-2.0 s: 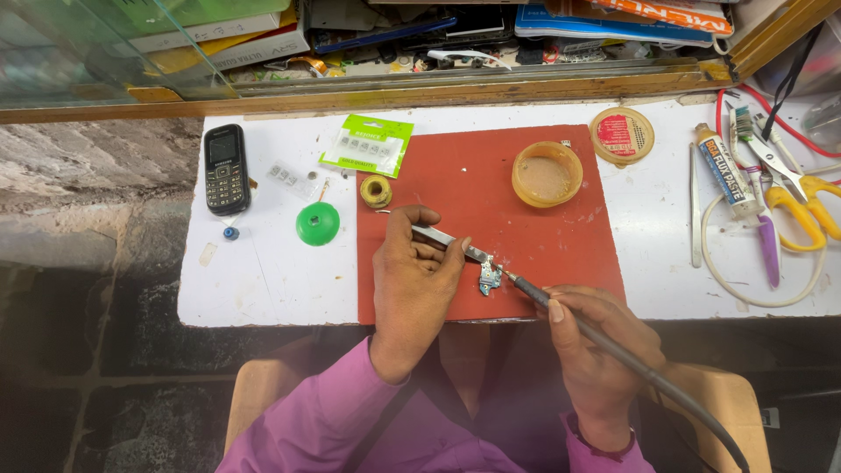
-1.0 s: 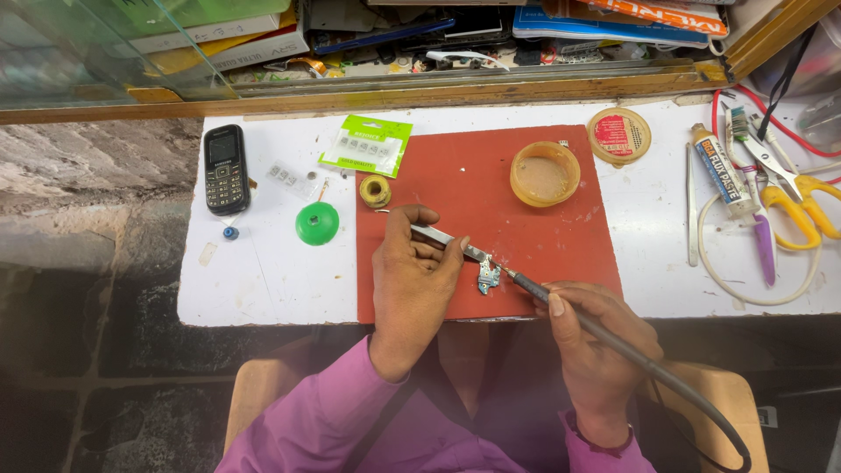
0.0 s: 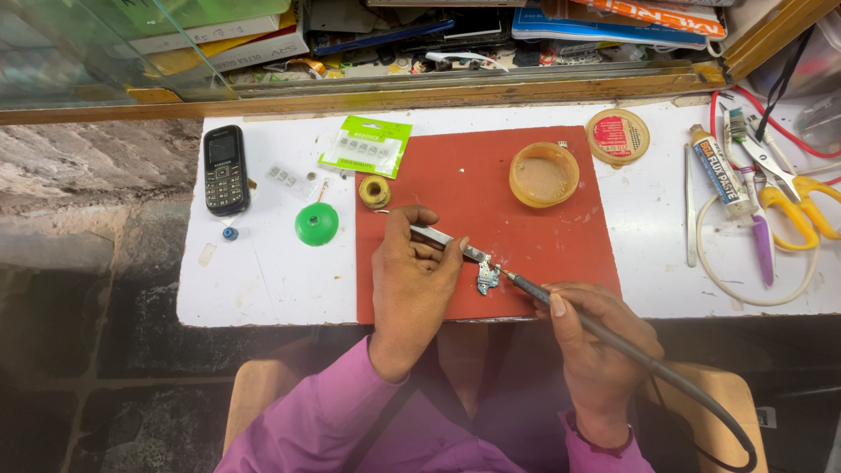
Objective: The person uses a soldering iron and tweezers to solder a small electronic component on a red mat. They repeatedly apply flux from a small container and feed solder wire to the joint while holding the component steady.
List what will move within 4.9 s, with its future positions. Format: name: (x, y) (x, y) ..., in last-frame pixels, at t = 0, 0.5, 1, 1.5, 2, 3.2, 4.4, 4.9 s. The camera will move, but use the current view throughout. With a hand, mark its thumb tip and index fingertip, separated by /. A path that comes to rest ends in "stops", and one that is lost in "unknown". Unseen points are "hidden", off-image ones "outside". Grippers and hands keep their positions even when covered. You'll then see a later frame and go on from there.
grey soldering iron: (585, 325) (586, 324) (586, 324) (586, 325) (585, 325) (613, 246) (571, 214) (568, 213)
metal tweezers: (439, 236) (439, 236) (438, 236) (438, 236) (439, 236) (382, 230) (377, 185) (379, 182)
yellow solder wire spool: (373, 191) (373, 191) (373, 191) (373, 191) (373, 191) (373, 191) (426, 211) (427, 210)
left hand: (462, 241)/(435, 221) (462, 240)/(435, 221) (462, 240)/(435, 220) (462, 239)/(435, 220) (461, 239)/(435, 220) (389, 226)/(381, 204) (430, 222)/(413, 195) (431, 221)/(416, 195)
right hand: (557, 294)/(557, 289) (557, 295)/(557, 289) (558, 295)/(557, 290) (558, 295)/(557, 290) (558, 296)/(558, 292) (590, 242)/(591, 222) (557, 199)/(543, 199) (555, 199)/(541, 198)

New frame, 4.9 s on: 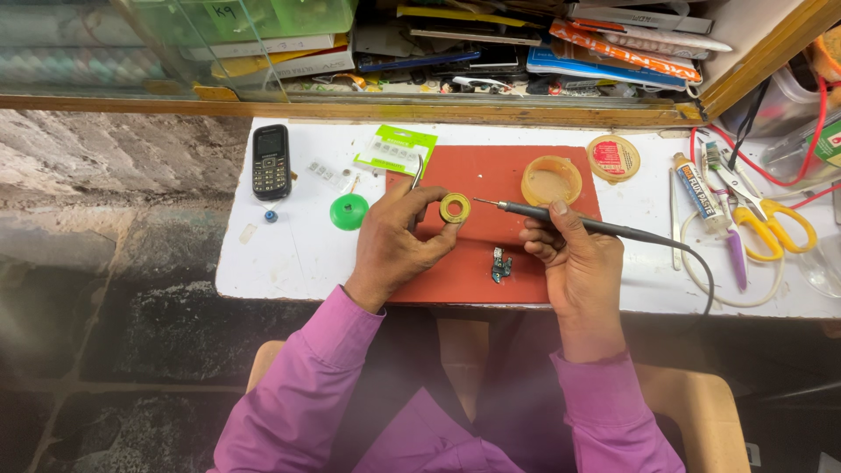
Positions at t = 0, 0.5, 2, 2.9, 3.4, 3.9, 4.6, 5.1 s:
grey soldering iron: (572, 219) hidden (634, 286) (607, 319) stops
metal tweezers: (414, 184) (415, 183) (437, 230) (455, 225) stops
yellow solder wire spool: (455, 209) (455, 208) (422, 197) stops
left hand: (456, 220)/(445, 196) (456, 219)/(445, 196) (456, 235)/(447, 202) (475, 228)/(466, 212) (473, 229)/(465, 216) stops

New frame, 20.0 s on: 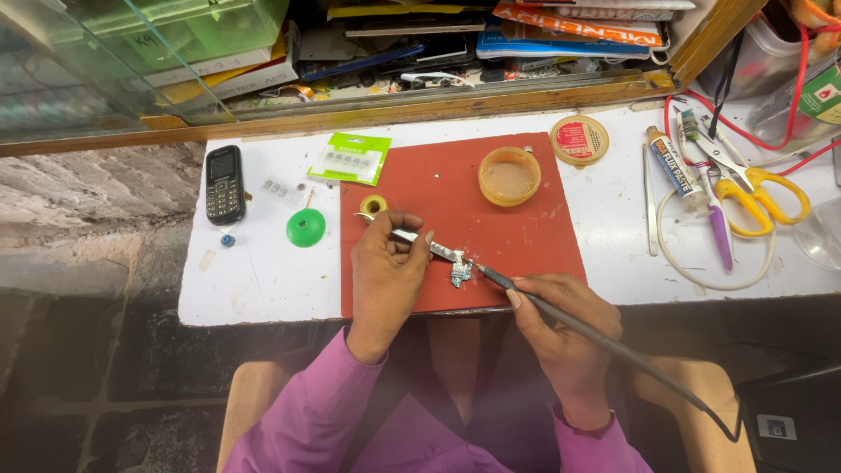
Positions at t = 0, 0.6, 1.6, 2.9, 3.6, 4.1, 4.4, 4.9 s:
grey soldering iron: (566, 318) (566, 318) (567, 317) (568, 319) (569, 317) (624, 302) (629, 307) (638, 313)
right hand: (516, 291)/(520, 278) (516, 290)/(520, 277) (516, 289)/(519, 275) (518, 294)/(521, 281) (520, 293)/(523, 281) (599, 265)/(610, 258) (600, 269)/(611, 260) (605, 281)/(613, 275)

